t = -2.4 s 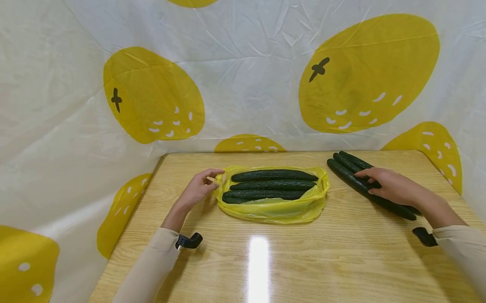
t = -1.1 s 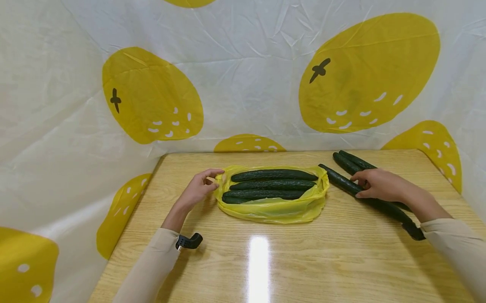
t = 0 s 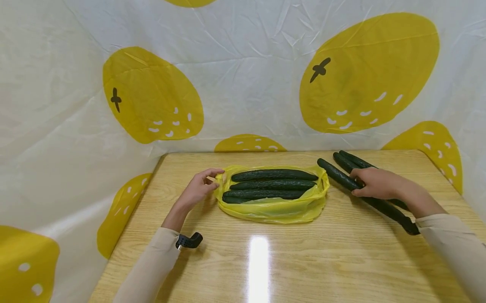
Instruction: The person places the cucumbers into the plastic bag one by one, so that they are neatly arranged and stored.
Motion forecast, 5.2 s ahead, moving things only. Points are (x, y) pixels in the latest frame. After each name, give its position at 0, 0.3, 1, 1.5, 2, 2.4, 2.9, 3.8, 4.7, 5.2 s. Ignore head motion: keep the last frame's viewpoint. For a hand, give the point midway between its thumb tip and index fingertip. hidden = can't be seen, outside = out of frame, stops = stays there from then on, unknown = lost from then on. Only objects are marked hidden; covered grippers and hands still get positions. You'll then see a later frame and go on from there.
dark green cucumber: (363, 193) (358, 182) (337, 172) (318, 167) (299, 167) (288, 168) (278, 174) (273, 190) (269, 196) (269, 196)
right hand: (356, 187) (353, 181) (330, 170) (314, 167) (300, 169) (289, 169) (279, 177) (274, 193) (271, 197) (272, 197)

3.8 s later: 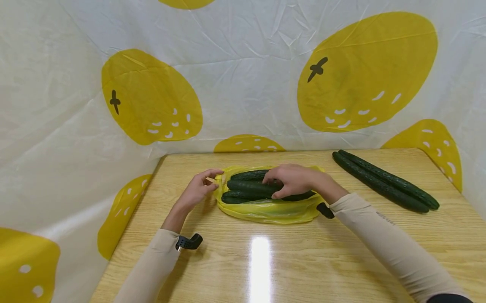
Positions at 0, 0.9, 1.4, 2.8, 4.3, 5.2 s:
right hand: (272, 193) (269, 196) (270, 197) (312, 186) (361, 177) (374, 179)

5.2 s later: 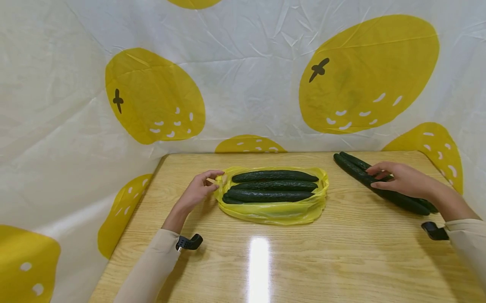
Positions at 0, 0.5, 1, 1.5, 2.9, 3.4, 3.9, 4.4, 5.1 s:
dark green cucumber: (380, 186) (380, 186) (380, 186) (378, 188) (370, 192) (365, 186) (353, 181) (340, 177) (318, 171)
right hand: (375, 180) (377, 181) (379, 180) (378, 182) (369, 190) (364, 185) (354, 180) (341, 177) (321, 170)

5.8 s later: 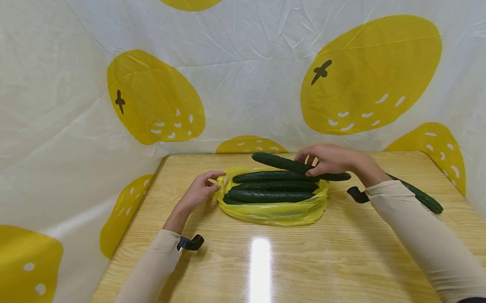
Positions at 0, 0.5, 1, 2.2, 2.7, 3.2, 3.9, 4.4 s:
dark green cucumber: (301, 168) (289, 169) (279, 170) (275, 182) (274, 183) (274, 187) stops
right hand: (306, 170) (294, 170) (284, 173) (280, 185) (279, 187) (279, 188) (291, 181) (308, 176)

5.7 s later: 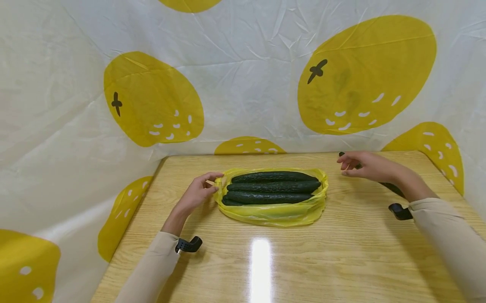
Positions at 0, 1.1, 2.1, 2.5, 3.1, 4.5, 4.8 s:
right hand: (345, 169) (373, 173) (390, 173) (391, 174) (390, 175) (384, 179) (383, 179)

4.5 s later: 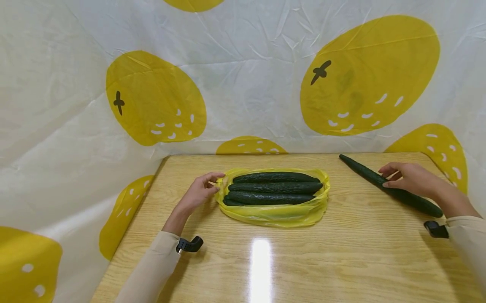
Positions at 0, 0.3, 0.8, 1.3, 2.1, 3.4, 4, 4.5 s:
dark green cucumber with tapered tip: (390, 186) (387, 189) (387, 188) (385, 188) (378, 182) (339, 167) (319, 164) (302, 165)
right hand: (387, 180) (386, 180) (381, 182) (380, 182) (373, 176) (334, 165) (316, 164) (302, 166)

